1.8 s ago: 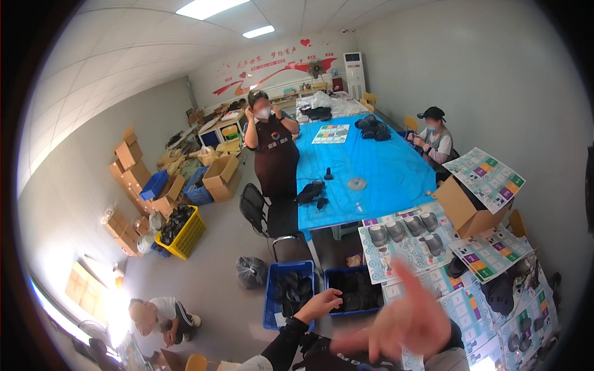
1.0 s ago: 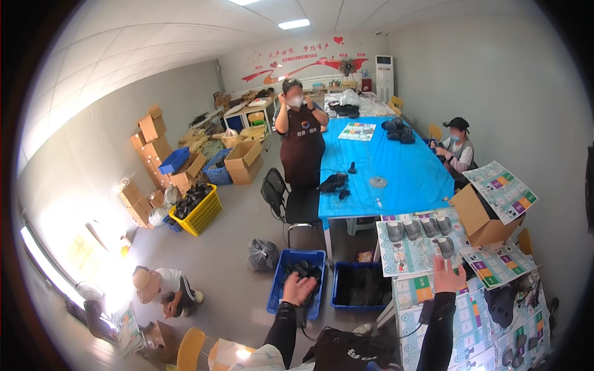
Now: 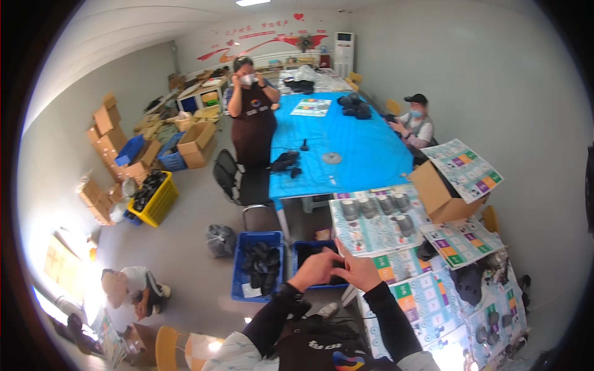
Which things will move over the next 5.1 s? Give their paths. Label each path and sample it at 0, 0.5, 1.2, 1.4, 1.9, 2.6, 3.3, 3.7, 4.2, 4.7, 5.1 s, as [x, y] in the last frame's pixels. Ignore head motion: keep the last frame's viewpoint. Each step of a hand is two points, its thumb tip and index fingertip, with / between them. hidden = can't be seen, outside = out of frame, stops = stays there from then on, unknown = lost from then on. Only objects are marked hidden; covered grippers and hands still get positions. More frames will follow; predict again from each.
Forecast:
black curved plastic shell with white patch: [427, 250] [427, 250] [427, 250] [427, 250] [427, 250] [427, 250] [427, 250] [427, 250] [427, 250] [416, 271] [428, 260]
left hand: [330, 256]/[341, 265] [305, 268]/[311, 272] [318, 255]/[313, 281] [327, 262]/[323, 290] [333, 274]/[332, 294] [337, 291]/[343, 291] [332, 291]/[338, 290] [335, 251]/[358, 258] [344, 243]/[357, 246] [335, 263]/[340, 266] [356, 256]/[360, 261]
right hand: [332, 271]/[340, 239] [402, 278]/[394, 274] [405, 259]/[387, 281] [393, 273]/[381, 261] [378, 278]/[397, 248] [437, 324]/[432, 315] [400, 259]/[412, 227] [406, 269]/[383, 306] [422, 267]/[412, 258] [418, 272]/[416, 282] [431, 273]/[431, 275]

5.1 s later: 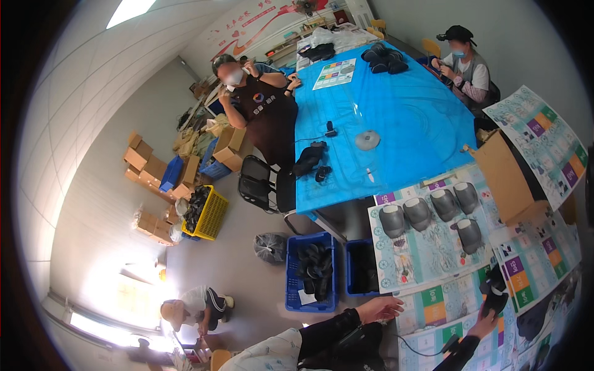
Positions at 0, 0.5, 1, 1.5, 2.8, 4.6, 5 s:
black curved plastic shell with white patch: [495, 288] [428, 370] [450, 362] outside stops
left hand: [396, 300]/[402, 304] outside/[429, 365] outside outside outside [309, 369]/[316, 366] [292, 353]/[302, 351]
right hand: [494, 309]/[494, 307] outside outside/[442, 370] outside outside unknown

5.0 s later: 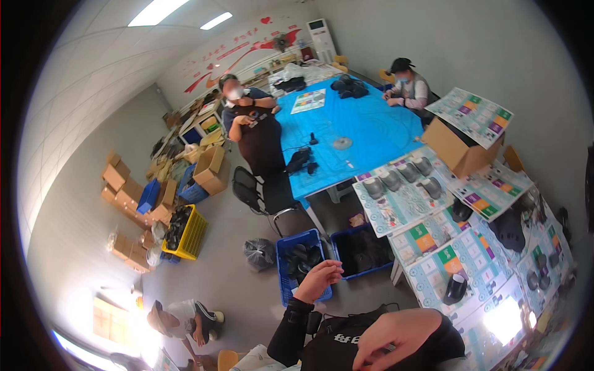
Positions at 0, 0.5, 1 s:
left hand: [332, 267]/[339, 264] [303, 273]/[311, 270] [303, 284]/[309, 281]
right hand: outside/[362, 365] [376, 289]/[384, 291] [393, 268]/[390, 243]

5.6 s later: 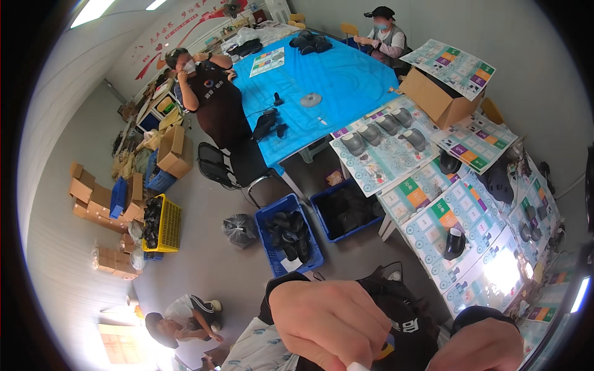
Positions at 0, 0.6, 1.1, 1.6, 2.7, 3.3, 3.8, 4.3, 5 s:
left hand: outside outside [329, 259]/[328, 268] [329, 272]/[324, 273] [290, 365]/[298, 357] outside outside outside [355, 258]/[352, 259]
right hand: [411, 231]/[423, 203] [281, 323]/[235, 296] [349, 241]/[334, 236] [361, 255]/[350, 246] [410, 369]/[379, 351] unknown

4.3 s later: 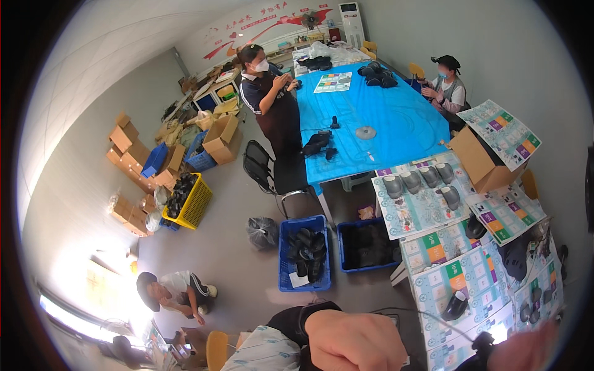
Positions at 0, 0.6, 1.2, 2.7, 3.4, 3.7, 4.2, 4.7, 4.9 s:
black and red spray gun with hose: hidden hidden outside [475, 362] [471, 313] [475, 316] [479, 321] [479, 325] [475, 319]
left hand: outside [370, 293]/[367, 292] [388, 297]/[386, 298] [422, 322]/[422, 322] [340, 302]/[341, 304] [354, 295]/[353, 297] [378, 284]/[378, 278] [413, 246]/[416, 225] [394, 239]/[393, 215]
right hand: [523, 318]/[540, 308] [460, 305]/[469, 303] [460, 317]/[462, 318] [463, 370]/[464, 364] [465, 326]/[465, 318] [469, 328]/[470, 322] [467, 329]/[467, 329] [470, 337]/[470, 333] [465, 331]/[465, 327]

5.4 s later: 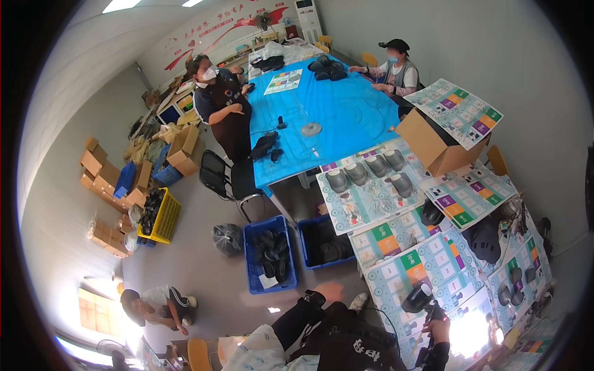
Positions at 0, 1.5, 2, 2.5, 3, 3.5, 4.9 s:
left hand: [343, 296]/[339, 292] [413, 312]/[395, 319] outside/[446, 306] [386, 327]/[396, 306] [358, 297]/[359, 292] [403, 294]/[406, 289] [410, 297]/[413, 295]
right hand: [430, 324]/[431, 315] [427, 325]/[425, 315] [425, 327]/[426, 318] [427, 327]/[427, 318] [427, 313]/[433, 305] [434, 310]/[435, 302] [437, 319]/[443, 312]

